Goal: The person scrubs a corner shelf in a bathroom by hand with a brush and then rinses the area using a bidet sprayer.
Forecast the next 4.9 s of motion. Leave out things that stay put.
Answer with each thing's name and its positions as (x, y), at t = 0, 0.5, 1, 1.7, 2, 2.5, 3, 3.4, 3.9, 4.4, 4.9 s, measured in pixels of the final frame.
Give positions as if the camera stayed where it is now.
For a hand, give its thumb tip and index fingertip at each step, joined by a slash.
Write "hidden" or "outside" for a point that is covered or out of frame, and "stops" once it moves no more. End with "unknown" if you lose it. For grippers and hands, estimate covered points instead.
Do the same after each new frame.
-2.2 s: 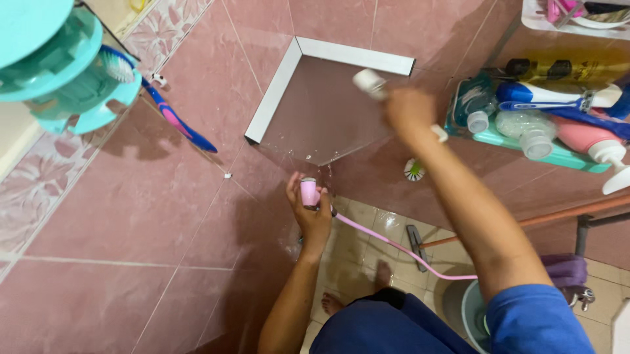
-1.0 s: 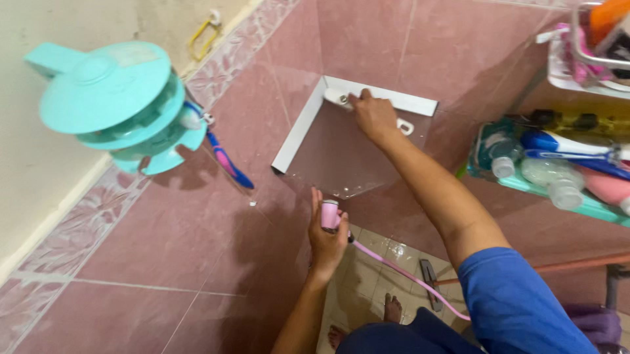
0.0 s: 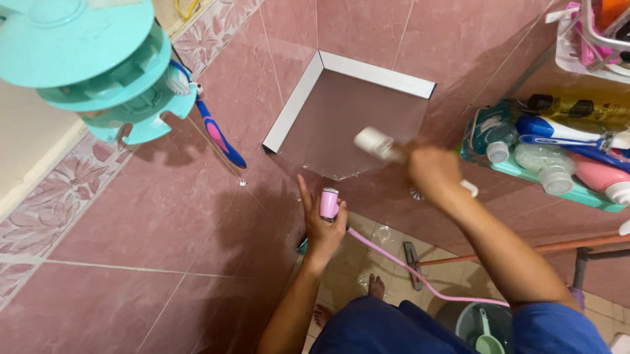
white scrub brush with black bristles: (414, 163) (415, 141) (355, 97) (354, 143) (390, 186) (416, 163) (398, 135) (372, 168) (369, 170) (366, 146) (345, 106)
pink bidet sprayer with hose: (330, 206) (329, 205) (333, 207) (343, 218) (337, 222) (342, 217) (337, 209) (336, 208) (334, 205) (330, 205) (330, 210)
left hand: (342, 205)/(330, 195) (342, 204)/(336, 198) (343, 207)/(337, 203) (354, 214)/(350, 212) (350, 220)/(341, 209) (356, 218)/(351, 214) (350, 211)/(345, 207) (348, 209)/(344, 204) (344, 205)/(341, 201) (341, 205)/(337, 201) (342, 212)/(338, 208)
right hand: (407, 161)/(410, 151) (404, 135)/(404, 122) (346, 89)/(339, 79) (343, 151)/(336, 135) (377, 187)/(380, 185) (394, 159)/(402, 150) (377, 138)/(382, 126) (366, 163)/(366, 152) (359, 166)/(350, 145) (354, 153)/(353, 136) (328, 105)/(326, 86)

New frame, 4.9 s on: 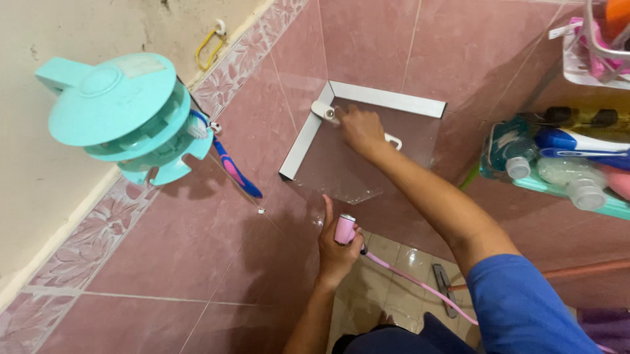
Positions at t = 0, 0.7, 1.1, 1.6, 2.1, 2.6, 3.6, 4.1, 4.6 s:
white scrub brush with black bristles: (355, 126) (367, 177) (365, 220) (379, 209) (381, 210) (426, 211) (425, 157) (352, 110) (278, 103)
pink bidet sprayer with hose: (345, 231) (342, 234) (344, 240) (346, 243) (344, 241) (340, 237) (339, 241) (326, 232) (326, 224)
left hand: (357, 232)/(353, 229) (356, 233)/(349, 225) (359, 237)/(354, 232) (363, 238)/(358, 236) (362, 237)/(354, 232) (357, 233)/(354, 231) (353, 236)/(353, 238) (340, 224)/(340, 227) (339, 212)/(339, 218)
right hand: (339, 126)/(336, 109) (353, 189)/(336, 180) (361, 209)/(355, 202) (381, 196)/(373, 198) (382, 196)/(376, 204) (427, 198)/(427, 192) (400, 159)/(399, 139) (340, 121)/(338, 99) (268, 110)/(273, 81)

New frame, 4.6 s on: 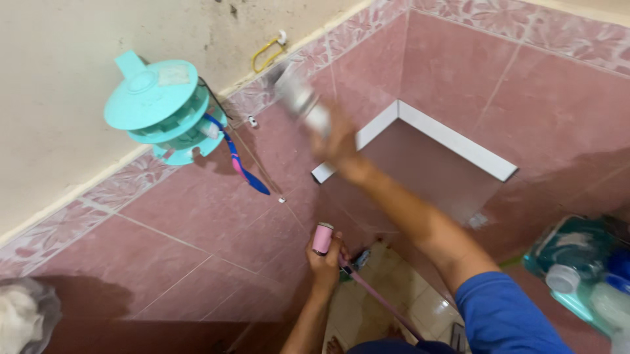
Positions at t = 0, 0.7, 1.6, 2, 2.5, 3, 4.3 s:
white scrub brush with black bristles: (315, 116) (313, 173) (315, 177) (369, 72) (391, 62) (415, 44) (499, 76)
pink bidet sprayer with hose: (323, 240) (318, 242) (308, 242) (315, 239) (320, 234) (320, 235) (338, 234)
left hand: (340, 234)/(337, 240) (334, 238)/(331, 244) (324, 239)/(322, 241) (331, 236)/(329, 240) (336, 231)/(334, 238) (336, 232)/(335, 240) (357, 236)/(354, 240)
right hand: (304, 119)/(317, 95) (310, 172)/(292, 173) (309, 185)/(289, 186) (356, 65)/(370, 52) (380, 54)/(396, 50) (407, 36)/(427, 27) (493, 81)/(527, 55)

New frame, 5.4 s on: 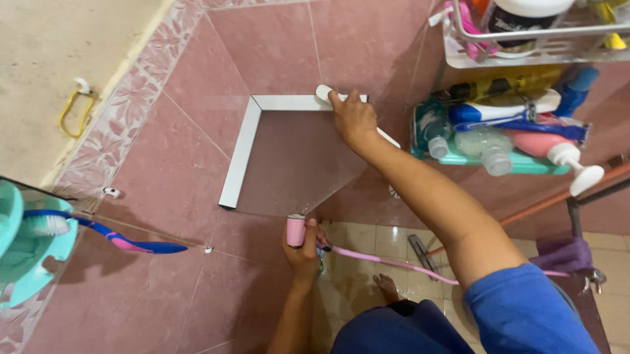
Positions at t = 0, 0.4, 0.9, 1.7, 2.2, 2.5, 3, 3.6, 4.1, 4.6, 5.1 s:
white scrub brush with black bristles: (358, 118) (361, 152) (313, 121) (346, 213) (325, 236) (310, 236) (372, 214) (326, 222) (359, 210) (389, 161) (364, 134)
pink bidet sprayer with hose: (296, 232) (303, 231) (293, 247) (298, 260) (288, 268) (279, 280) (285, 264) (290, 263) (305, 245) (333, 226) (311, 233)
left hand: (313, 221)/(314, 227) (320, 222)/(317, 229) (308, 236)/(307, 240) (312, 250)/(311, 256) (303, 257)/(303, 261) (293, 267)/(291, 275) (299, 255)/(300, 260) (304, 256)/(305, 257) (317, 242)/(319, 241) (346, 225)/(345, 224) (323, 230)/(324, 228)
right hand: (343, 108)/(335, 91) (349, 146)/(346, 128) (290, 126)/(286, 105) (333, 213)/(315, 189) (318, 247)/(307, 232) (306, 218)/(303, 221) (374, 189)/(363, 200) (316, 231)/(295, 205) (335, 214)/(326, 189) (372, 158)/(358, 141) (345, 130)/(331, 111)

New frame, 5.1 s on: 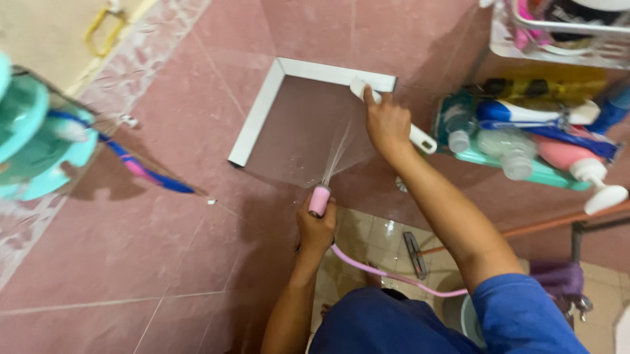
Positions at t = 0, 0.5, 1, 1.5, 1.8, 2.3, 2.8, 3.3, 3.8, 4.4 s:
white scrub brush with black bristles: (393, 116) (310, 129) (404, 146) (410, 156) (395, 164) (417, 188) (410, 172) (403, 128) (396, 126) (395, 182)
pink bidet sprayer with hose: (319, 202) (262, 239) (273, 237) (306, 225) (324, 216) (359, 183) (340, 187) (321, 201) (316, 196) (274, 198)
left hand: (332, 200)/(333, 199) (275, 232)/(276, 234) (287, 232)/(288, 233) (320, 221)/(319, 225) (336, 215)/(337, 214) (372, 182)/(368, 180) (355, 182)/(353, 184) (336, 200)/(336, 204) (332, 189)/(330, 195) (288, 185)/(291, 197)
right hand: (375, 108)/(366, 85) (295, 137)/(282, 123) (370, 149)/(369, 124) (376, 160)/(388, 134) (379, 163)/(386, 141) (407, 184)/(424, 161) (398, 172)/(421, 152) (397, 125)/(411, 89) (388, 127)/(403, 98) (388, 175)/(393, 171)

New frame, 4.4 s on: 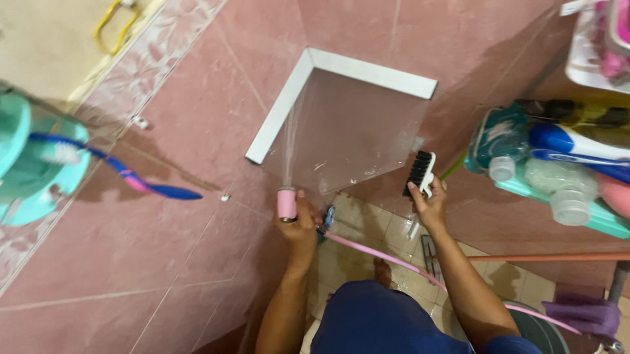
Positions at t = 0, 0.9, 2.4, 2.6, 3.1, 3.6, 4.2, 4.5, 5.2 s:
white scrub brush with black bristles: (418, 192) (421, 209) (410, 217) (402, 221) (418, 255) (463, 269) (452, 252) (447, 256) (445, 259)
pink bidet sprayer with hose: (287, 206) (292, 218) (265, 256) (262, 262) (274, 229) (280, 201) (272, 209) (279, 199) (302, 212)
left hand: (303, 193)/(305, 206) (308, 209)/(310, 213) (277, 238)/(285, 247) (271, 246)/(281, 257) (284, 219)/(285, 232) (287, 195)/(287, 209) (280, 205)/(281, 209) (287, 192)/(288, 205) (311, 213)/(309, 225)
right hand: (411, 184)/(417, 180) (411, 202)/(418, 197) (398, 212)/(404, 204) (390, 218)/(396, 209) (405, 251)/(413, 243) (450, 261)/(458, 255) (439, 248)/(446, 238) (434, 253)/(440, 242) (433, 257)/(439, 243)

